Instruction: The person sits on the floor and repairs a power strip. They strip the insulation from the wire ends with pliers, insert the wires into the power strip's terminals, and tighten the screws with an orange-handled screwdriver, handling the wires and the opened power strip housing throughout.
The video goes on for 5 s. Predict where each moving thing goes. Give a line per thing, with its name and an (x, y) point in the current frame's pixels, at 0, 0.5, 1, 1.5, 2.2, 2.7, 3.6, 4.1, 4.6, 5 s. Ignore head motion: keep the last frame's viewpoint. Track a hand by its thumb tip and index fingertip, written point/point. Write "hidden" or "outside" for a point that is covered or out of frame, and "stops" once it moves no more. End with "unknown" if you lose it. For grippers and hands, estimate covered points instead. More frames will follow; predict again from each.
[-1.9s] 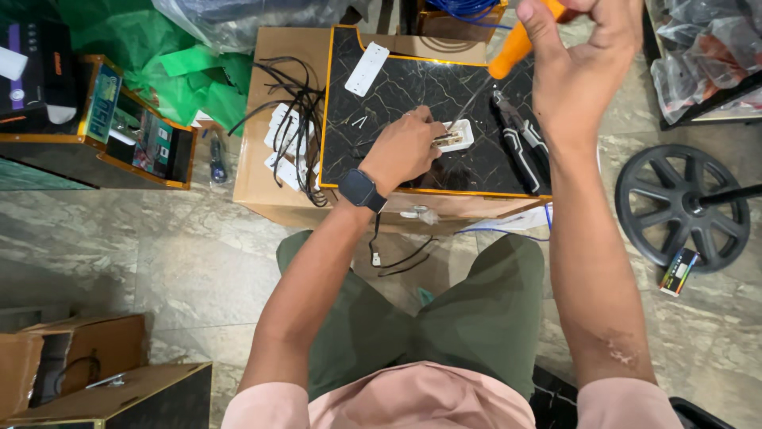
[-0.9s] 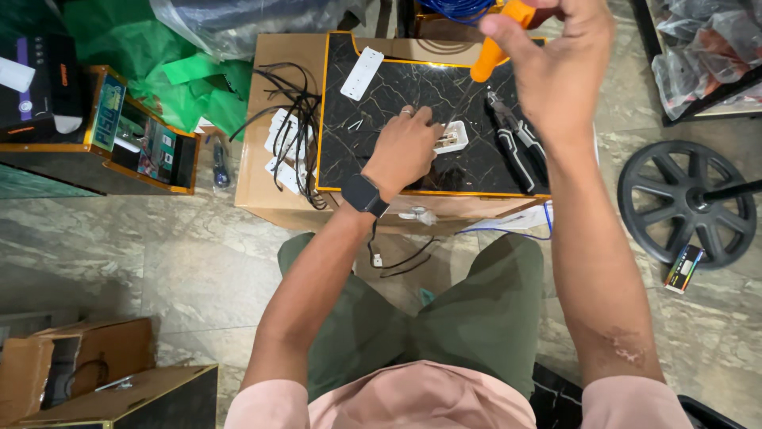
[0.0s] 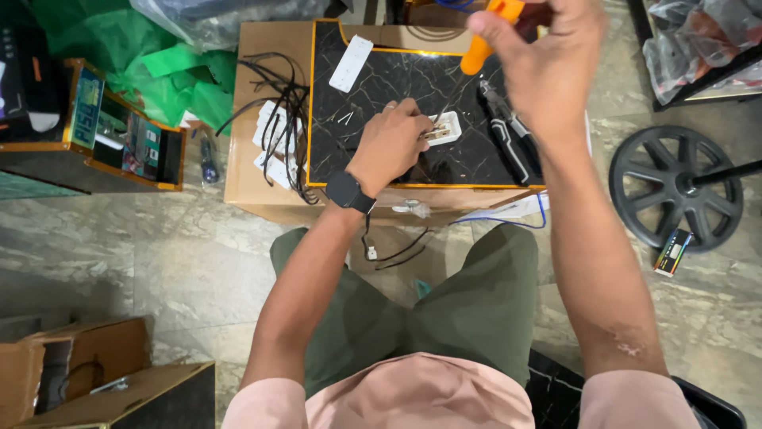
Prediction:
orange-handled screwdriver: (476, 57) (464, 51) (477, 49) (486, 58) (502, 69) (495, 72) (486, 71) (483, 70) stops
right hand: (484, 21)/(504, 8) (459, 14)/outside (480, 35)/outside (490, 48)/outside (505, 62)/(569, 6) (497, 67)/(555, 10) (488, 65)/(537, 10) (482, 64)/(532, 7) (509, 18)/(515, 14) (513, 23)/(509, 3)

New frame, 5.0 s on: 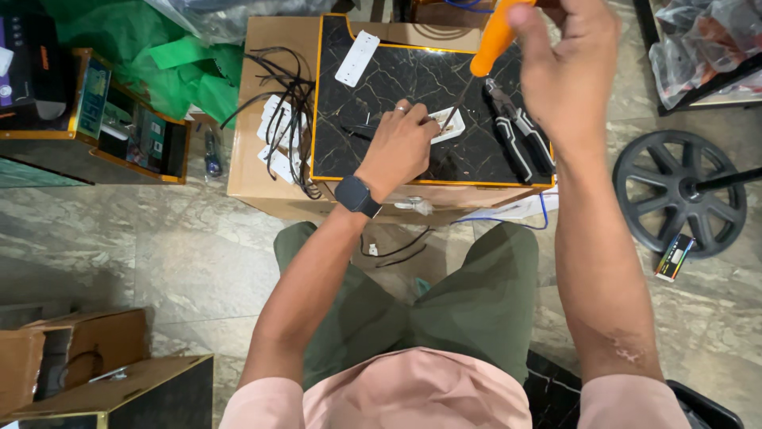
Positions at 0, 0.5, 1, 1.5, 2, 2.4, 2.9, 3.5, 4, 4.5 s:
orange-handled screwdriver: (485, 61) (479, 57) (475, 52) (478, 55) (461, 43) (479, 45) (485, 52) (530, 55) (474, 126) (469, 123)
opened white power strip: (444, 125) (443, 124) (442, 124) (442, 125) (443, 123) (444, 124) (444, 123) (446, 122) (431, 130) (427, 122)
black power cord: (362, 240) (362, 240) (362, 240) (362, 240) (362, 240) (362, 240) (362, 240) (374, 221) (383, 205) (385, 205)
left hand: (424, 142)/(431, 136) (421, 147)/(438, 133) (423, 146)/(437, 134) (423, 145)/(431, 137) (424, 145)/(430, 136) (426, 147)/(432, 137) (425, 146)/(432, 137) (428, 148)/(444, 129) (401, 121)/(410, 107) (408, 129)/(407, 122)
right hand: (519, 16)/outside (483, 7)/outside (498, 9)/outside (471, 3)/outside (473, 19)/outside (494, 6)/outside (489, 3)/outside (531, 33)/outside (479, 142)/(460, 133) (465, 141)/(455, 128)

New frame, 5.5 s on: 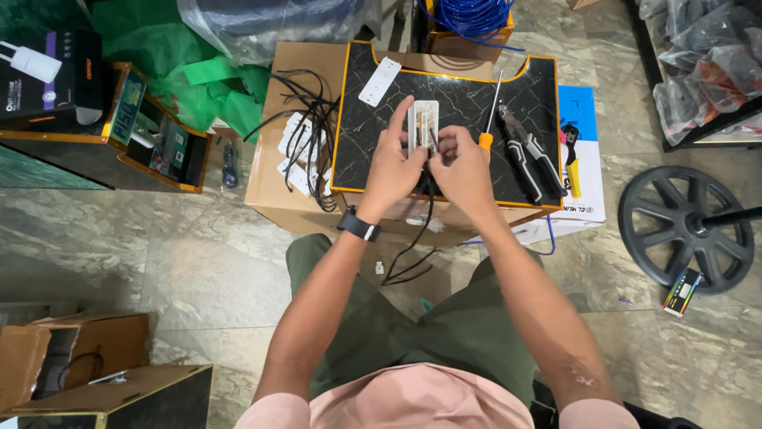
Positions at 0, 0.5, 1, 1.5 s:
opened white power strip: (423, 127) (410, 128) stops
black power cord: (429, 212) (425, 210) (418, 199) (429, 208)
left hand: (418, 154)/(407, 100) (414, 145)/(398, 103) (412, 146)/(385, 103) (421, 146)/(412, 117)
right hand: (433, 154)/(440, 135) (427, 155)/(430, 144) (426, 164)/(428, 156) (423, 161)/(430, 146)

